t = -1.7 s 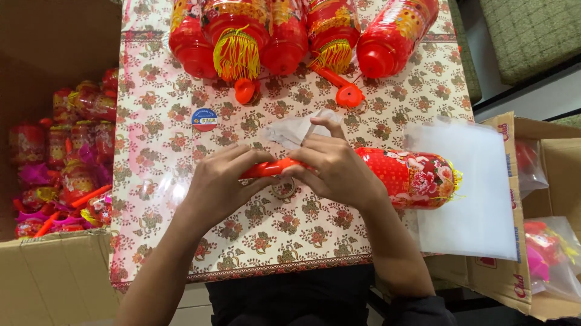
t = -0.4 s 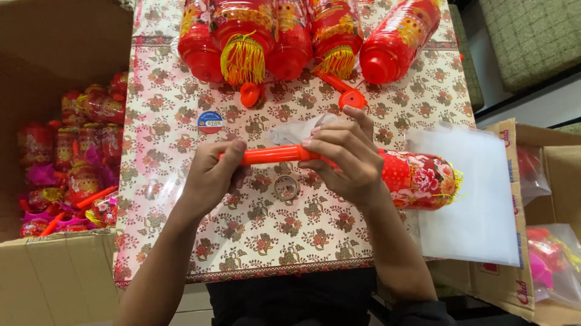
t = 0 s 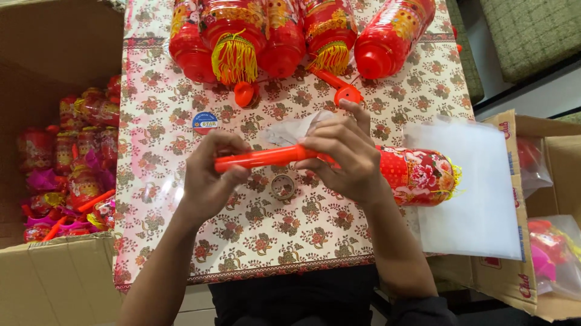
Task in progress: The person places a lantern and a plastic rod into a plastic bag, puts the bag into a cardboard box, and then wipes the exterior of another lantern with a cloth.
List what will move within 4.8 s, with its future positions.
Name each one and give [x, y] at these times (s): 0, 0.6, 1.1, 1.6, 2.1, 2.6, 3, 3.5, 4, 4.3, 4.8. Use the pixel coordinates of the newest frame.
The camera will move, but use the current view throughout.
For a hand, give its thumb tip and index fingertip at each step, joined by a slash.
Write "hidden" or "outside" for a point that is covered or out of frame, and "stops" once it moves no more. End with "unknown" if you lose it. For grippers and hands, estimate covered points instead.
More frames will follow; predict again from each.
red lantern with yellow tassel: [404, 176] [404, 176] [404, 176] [404, 176] [404, 176] [349, 165] [329, 172] [342, 164] stops
red plastic handle rod: [261, 158] [270, 156] [275, 157] [277, 159] [265, 144] [239, 137] [242, 142] [251, 144] [247, 148] [253, 145] [249, 148]
left hand: [252, 168]/[242, 149] [269, 165]/[263, 157] [271, 167]/[270, 155] [277, 168]/[281, 155] [262, 154]/[274, 141] [237, 149]/[252, 128] [235, 147]/[249, 129] [244, 151]/[259, 126] [239, 142]/[263, 135] [246, 151]/[264, 130] [244, 143]/[266, 140]
right hand: [291, 164]/[300, 142] [286, 160]/[300, 143] [282, 166]/[291, 146] [281, 161]/[286, 137] [348, 199]/[354, 122] [336, 169]/[351, 96] [360, 158]/[332, 104] [372, 158]/[344, 102] [370, 162]/[346, 100] [369, 162]/[346, 103] [366, 160]/[349, 99]

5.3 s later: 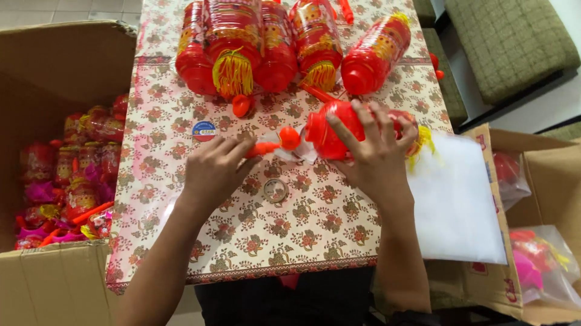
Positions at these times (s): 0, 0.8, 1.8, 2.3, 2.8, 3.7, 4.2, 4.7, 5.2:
red lantern with yellow tassel: [359, 131] [366, 159] stops
red plastic handle rod: [252, 151] [280, 175] [273, 175] [273, 180] [278, 178] [272, 190] [263, 181] [268, 171] [279, 178]
blue battery: hidden hidden hidden hidden hidden hidden [278, 161] [285, 168] [291, 179]
left hand: [257, 157]/[254, 140] [276, 177]/[281, 169] [277, 182]/[274, 168] [263, 166]/[274, 159] [284, 181]/[284, 165] [279, 169]/[291, 173] [276, 161]/[292, 171] [277, 168]/[288, 166] [284, 176]/[288, 176]
right hand: [327, 157]/[328, 116] [284, 187]/[292, 162] [290, 186]/[302, 164] [287, 190]/[300, 169] [291, 188]/[302, 164] [293, 181]/[288, 177] [306, 163]/[304, 158] [297, 171]/[300, 153] [292, 180]/[290, 175]

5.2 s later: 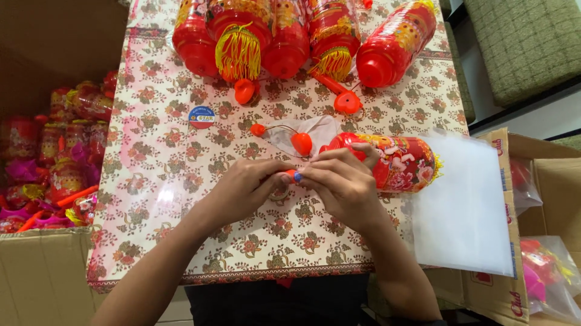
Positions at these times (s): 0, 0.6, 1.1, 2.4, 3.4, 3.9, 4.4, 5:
red plastic handle rod: [283, 176] [252, 140] [249, 154] [207, 128] [202, 133] [215, 123] [241, 140] [239, 143]
blue battery: [297, 177] [277, 187] hidden [274, 183] stops
blue battery: hidden hidden hidden [294, 172] [281, 184] stops
left hand: [290, 174]/[294, 173] [250, 137]/[259, 133] [265, 163]/[276, 166] [206, 111]/[213, 103] [198, 117]/[219, 114] [228, 129]/[221, 111] [242, 147]/[245, 125] [244, 150]/[245, 132]
right hand: [300, 180]/[298, 175] [283, 185]/[285, 184] [280, 183]/[285, 178] [308, 165]/[304, 161] [288, 171]/[281, 168] [261, 133]/[258, 121] [275, 145]/[273, 129] [270, 150]/[271, 140]

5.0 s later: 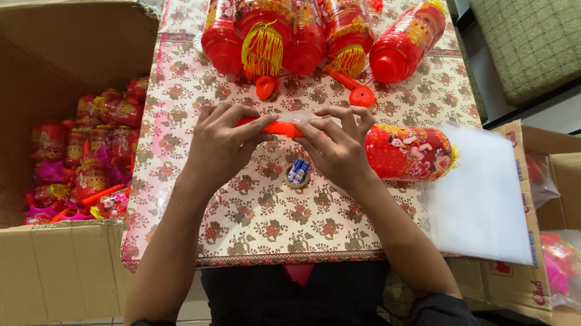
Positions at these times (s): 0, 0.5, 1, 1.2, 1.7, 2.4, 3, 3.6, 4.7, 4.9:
red lantern with yellow tassel: [401, 153] [401, 153] [401, 153] [401, 153] [401, 153] [401, 153] [401, 153] [401, 153] [366, 120] [304, 131]
red plastic handle rod: [268, 127] [276, 136] [273, 136] [271, 134] [271, 126] [288, 129] [294, 134] [293, 132] [252, 86] [237, 100]
left hand: [271, 134]/[273, 117] [275, 137]/[278, 126] [280, 148]/[271, 124] [260, 122]/[258, 111] [271, 128]/[253, 119] [276, 131]/[272, 123] [291, 141]/[282, 127] [287, 134]/[285, 122] [231, 102]/[260, 101] [223, 120]/[272, 120]
right hand: [295, 134]/[297, 124] [298, 134]/[295, 127] [301, 138]/[304, 125] [303, 144]/[305, 131] [310, 137]/[313, 122] [327, 134]/[329, 117] [327, 136]/[334, 125] [321, 140]/[327, 120] [347, 140]/[387, 82] [307, 121]/[317, 94]

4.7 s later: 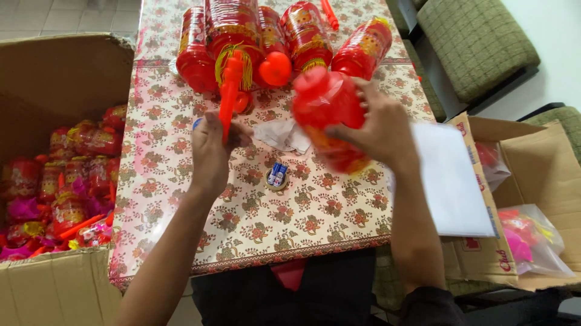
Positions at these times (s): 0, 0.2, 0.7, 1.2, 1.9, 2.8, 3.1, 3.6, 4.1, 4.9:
red lantern with yellow tassel: [331, 120] [277, 132] [209, 107] [250, 123] [279, 135] [286, 137] [277, 118] [265, 128] [288, 124] [271, 115]
red plastic handle rod: [229, 98] [217, 110] [146, 87] [193, 102] [216, 109] [232, 105] [227, 109] [207, 94] [240, 105] [223, 73]
white cloth: [280, 135] [281, 135] [283, 136] [284, 115] [327, 128] [338, 126] [294, 136] [281, 166] [306, 124] [282, 159]
left hand: [211, 112]/[237, 111] [205, 127]/[249, 126] [169, 97]/[197, 90] [244, 118]/[235, 110] [278, 146]/[251, 125] [275, 164]/[264, 113] [266, 131]/[246, 113] [238, 136]/[245, 101] [297, 162]/[256, 110] [262, 145]/[255, 108]
right hand: [317, 137]/[345, 86] [279, 122]/[287, 101] [287, 141]/[280, 122] [294, 120]/[287, 125] [291, 126]/[308, 85] [274, 149]/[307, 93] [286, 148]/[311, 93] [283, 155]/[293, 98] [319, 130]/[316, 97] [284, 170]/[289, 106]

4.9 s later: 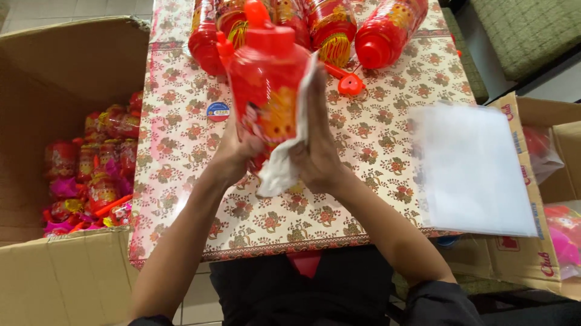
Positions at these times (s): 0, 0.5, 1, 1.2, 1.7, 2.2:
red lantern with yellow tassel: [271, 101] [295, 107] [275, 110] [299, 127] [250, 98] [297, 133]
red plastic handle rod: [225, 54] [261, 56] hidden hidden hidden hidden
white cloth: [289, 149] [323, 111] [317, 130] [355, 106] [274, 141] [356, 120]
left hand: [267, 133]/[262, 92] [291, 125]/[258, 84] [258, 124]/[272, 118] [284, 140]/[297, 118] [215, 99]/[256, 84] [251, 112]/[295, 109]
right hand: [289, 161]/[295, 90] [321, 103]/[344, 74] [268, 172]/[281, 97] [266, 162]/[285, 90] [270, 149]/[299, 92] [306, 144]/[313, 101]

